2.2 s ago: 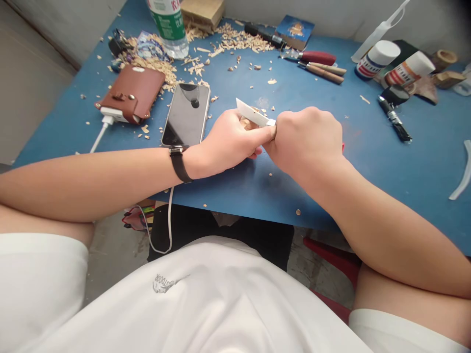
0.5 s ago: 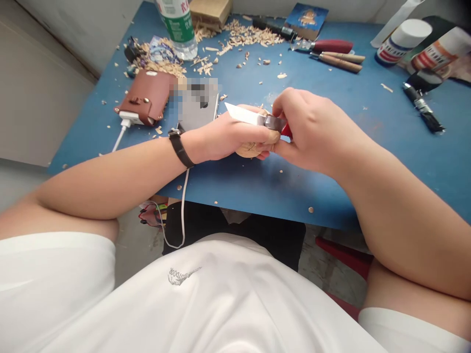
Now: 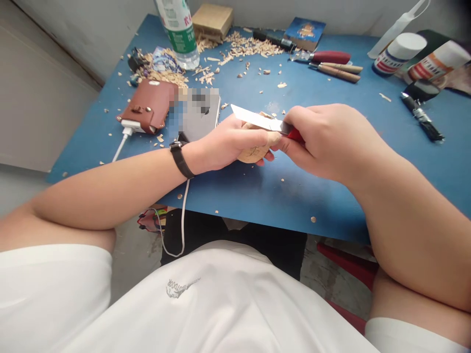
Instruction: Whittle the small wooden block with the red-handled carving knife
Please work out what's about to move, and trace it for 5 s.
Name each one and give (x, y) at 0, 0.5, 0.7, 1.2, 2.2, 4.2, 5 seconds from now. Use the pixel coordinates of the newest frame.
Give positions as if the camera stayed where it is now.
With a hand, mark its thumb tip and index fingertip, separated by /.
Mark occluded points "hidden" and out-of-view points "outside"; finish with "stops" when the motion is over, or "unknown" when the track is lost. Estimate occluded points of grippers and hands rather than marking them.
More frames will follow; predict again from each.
small wooden block: (254, 145) (258, 142) (258, 143) (257, 135) (256, 124) (257, 119) (256, 125)
red-handled carving knife: (281, 127) (277, 135) (278, 130) (278, 122) (276, 121) (294, 111) (281, 125)
left hand: (286, 137)/(273, 141) (308, 147)/(265, 146) (307, 140)/(267, 143) (301, 137)/(270, 133) (304, 128)/(253, 133) (315, 132)/(257, 127) (300, 135)/(252, 137)
right hand: (280, 139)/(277, 137) (281, 146)/(281, 147) (282, 142)/(283, 143) (277, 141)/(278, 135) (245, 138)/(254, 134) (284, 128)/(293, 128) (280, 135)/(282, 140)

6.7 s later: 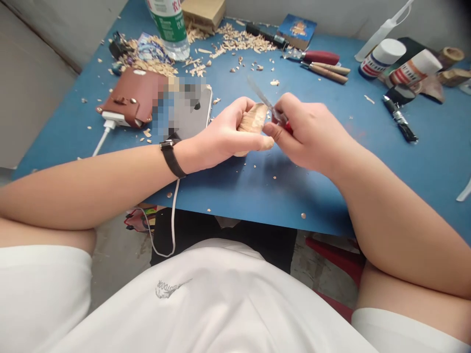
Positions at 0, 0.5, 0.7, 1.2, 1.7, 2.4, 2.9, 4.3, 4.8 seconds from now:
red-handled carving knife: (277, 114) (284, 105) (277, 112) (272, 127) (270, 128) (268, 129) (266, 136) (272, 117) (268, 132)
left hand: (281, 145)/(250, 122) (265, 98)/(264, 104) (277, 109)/(264, 111) (276, 152)/(244, 121) (275, 147)/(253, 103) (276, 150)/(266, 116) (284, 149)/(266, 118) unknown
right hand: (258, 123)/(266, 123) (255, 116)/(274, 125) (253, 119)/(282, 126) (258, 134)/(281, 139) unknown

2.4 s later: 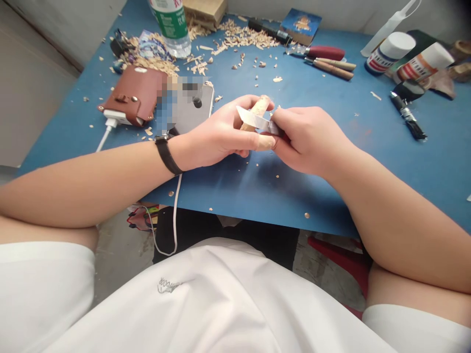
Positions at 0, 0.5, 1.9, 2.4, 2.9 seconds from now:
red-handled carving knife: (271, 126) (269, 134) (275, 114) (271, 129) (271, 131)
right hand: (261, 139)/(267, 141) (272, 146)/(273, 146) (280, 127)/(286, 130) (279, 137)/(278, 140) (257, 142)/(267, 139)

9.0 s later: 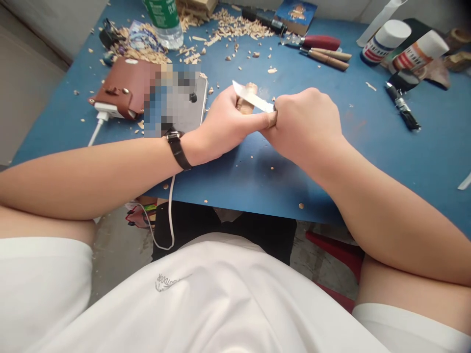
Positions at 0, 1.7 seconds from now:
left hand: (287, 123)/(245, 113) (270, 129)/(254, 112)
right hand: (267, 120)/(274, 128) (269, 130)/(274, 134)

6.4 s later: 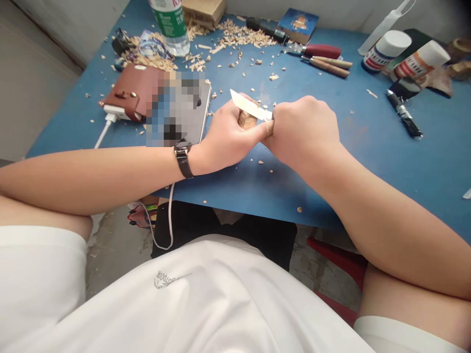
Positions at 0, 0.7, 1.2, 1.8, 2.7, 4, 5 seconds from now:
small wooden block: (248, 119) (250, 115) (249, 109) (250, 121) (252, 114) (250, 115) (252, 111)
red-handled carving knife: (268, 117) (271, 113) (273, 109) (263, 129) (261, 124) (271, 113) (262, 113)
left hand: (290, 125)/(245, 120) (290, 119)/(251, 120) (290, 113)/(248, 114) (293, 139)/(252, 132) (279, 128)/(266, 121) (301, 109)/(258, 126) (287, 127)/(246, 118)
right hand: (269, 131)/(268, 135) (273, 129)/(271, 133) (260, 131)/(273, 122) (263, 139)/(262, 139) (254, 140)/(260, 138) (267, 133)/(269, 136) (270, 125)/(262, 132)

